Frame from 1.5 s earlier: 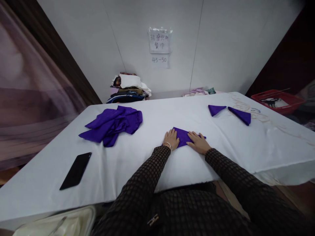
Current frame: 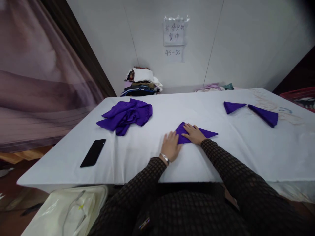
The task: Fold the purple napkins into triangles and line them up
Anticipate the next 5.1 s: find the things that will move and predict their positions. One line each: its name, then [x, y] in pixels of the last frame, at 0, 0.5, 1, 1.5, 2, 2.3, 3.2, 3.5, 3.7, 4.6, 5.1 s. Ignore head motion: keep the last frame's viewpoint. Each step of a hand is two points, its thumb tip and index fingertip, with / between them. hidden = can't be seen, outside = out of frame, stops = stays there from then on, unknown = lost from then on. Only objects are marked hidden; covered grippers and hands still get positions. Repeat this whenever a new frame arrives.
purple napkin: [188, 134] [187, 135] [186, 134] [187, 141] [191, 142] [192, 147] [195, 146] stops
left hand: [181, 144]/[177, 135] [176, 157]/[169, 145] [172, 146]/[178, 140] [178, 162]/[183, 158] [180, 162]/[185, 157] [186, 145]/[186, 150] [180, 144]/[183, 140] [180, 144]/[183, 141] [181, 144]/[184, 142] [176, 148]/[177, 141] [177, 149]/[176, 146]
right hand: [183, 134]/[182, 127] [183, 135]/[182, 127] [182, 135]/[182, 127] [184, 148]/[179, 135] [188, 163]/[180, 153] [190, 163]/[184, 159] [202, 141]/[202, 141] [203, 136]/[206, 140] [204, 136]/[208, 140] [205, 134]/[209, 139] [207, 134]/[209, 138]

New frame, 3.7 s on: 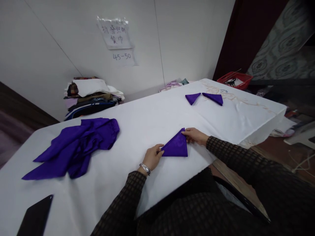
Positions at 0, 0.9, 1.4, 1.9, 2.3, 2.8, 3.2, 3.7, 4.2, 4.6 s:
left hand: [163, 151]/[165, 146] [159, 156]/[158, 149] [160, 157]/[159, 155] [158, 154]/[160, 156] [159, 153]/[160, 156] [159, 152]/[160, 156] [159, 151]/[160, 153] [158, 151]/[160, 153] [159, 152]/[157, 157] [160, 149]/[161, 146]
right hand: [180, 133]/[185, 135] [181, 131]/[186, 134] [182, 130]/[185, 133] [182, 130]/[183, 130] stops

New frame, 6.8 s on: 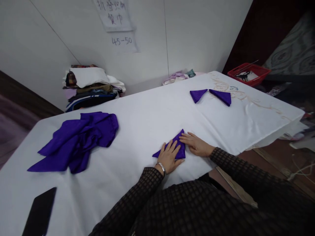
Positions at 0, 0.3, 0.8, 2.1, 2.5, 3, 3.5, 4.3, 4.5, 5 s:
purple napkin: [174, 148] [174, 148] [168, 145] [167, 142] stops
left hand: [183, 161]/[181, 146] [177, 158]/[180, 145] [165, 139]/[168, 141] [152, 155]/[152, 149] [152, 154]/[153, 149] [152, 153]/[153, 149] [150, 152]/[149, 153] [147, 153]/[148, 152] stops
right hand: [189, 147]/[177, 140] [188, 147]/[178, 142] [179, 140]/[175, 136] [178, 139]/[177, 136] [178, 139]/[177, 137] [178, 142]/[176, 137] [182, 147]/[177, 140] stops

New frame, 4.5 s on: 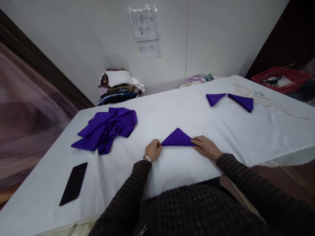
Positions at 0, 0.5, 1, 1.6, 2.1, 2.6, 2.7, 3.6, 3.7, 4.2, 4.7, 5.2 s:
left hand: [160, 146]/[160, 146] [160, 146]/[161, 145] [160, 148]/[161, 147] [160, 148]/[163, 147] [161, 150]/[163, 148] [189, 149]/[186, 137] [188, 149]/[186, 137] [187, 148]/[186, 137] [188, 149]/[186, 137] [186, 148]/[187, 135] [172, 149]/[171, 138] [168, 152]/[168, 142]
right hand: [194, 146]/[189, 141] [195, 145]/[190, 141] [195, 145]/[191, 142] [198, 144]/[193, 143] [199, 145]/[194, 143] [200, 146]/[195, 143] [197, 146]/[193, 140] [186, 153]/[185, 139] [186, 152]/[186, 139] [172, 143]/[172, 131] stops

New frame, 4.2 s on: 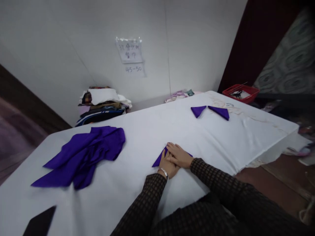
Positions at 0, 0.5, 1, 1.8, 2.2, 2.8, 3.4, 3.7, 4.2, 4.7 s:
left hand: [182, 163]/[180, 148] [167, 166]/[165, 154] [163, 170]/[162, 158] [157, 160]/[159, 156] [154, 164]/[155, 157] [169, 171]/[167, 157] [167, 171]/[161, 157] [161, 176]/[157, 162] [171, 173]/[163, 158] [160, 178]/[155, 166]

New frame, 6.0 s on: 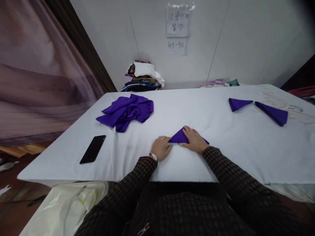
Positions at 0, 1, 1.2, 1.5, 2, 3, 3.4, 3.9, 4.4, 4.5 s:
left hand: [170, 145]/[171, 139] [169, 141]/[170, 141] [167, 142]/[169, 142] [165, 143]/[166, 143] [169, 142]/[171, 141] [186, 149]/[182, 135] [187, 148]/[183, 136] [188, 132]/[184, 127] [189, 131]/[187, 131] [190, 130]/[188, 129]
right hand: [180, 144]/[182, 129] [180, 144]/[182, 130] [180, 144]/[182, 130] [180, 144]/[182, 130] [180, 144]/[182, 130] [180, 145]/[182, 130] [192, 147]/[191, 133] [192, 148]/[191, 132] [198, 137]/[196, 128] [199, 137]/[194, 128]

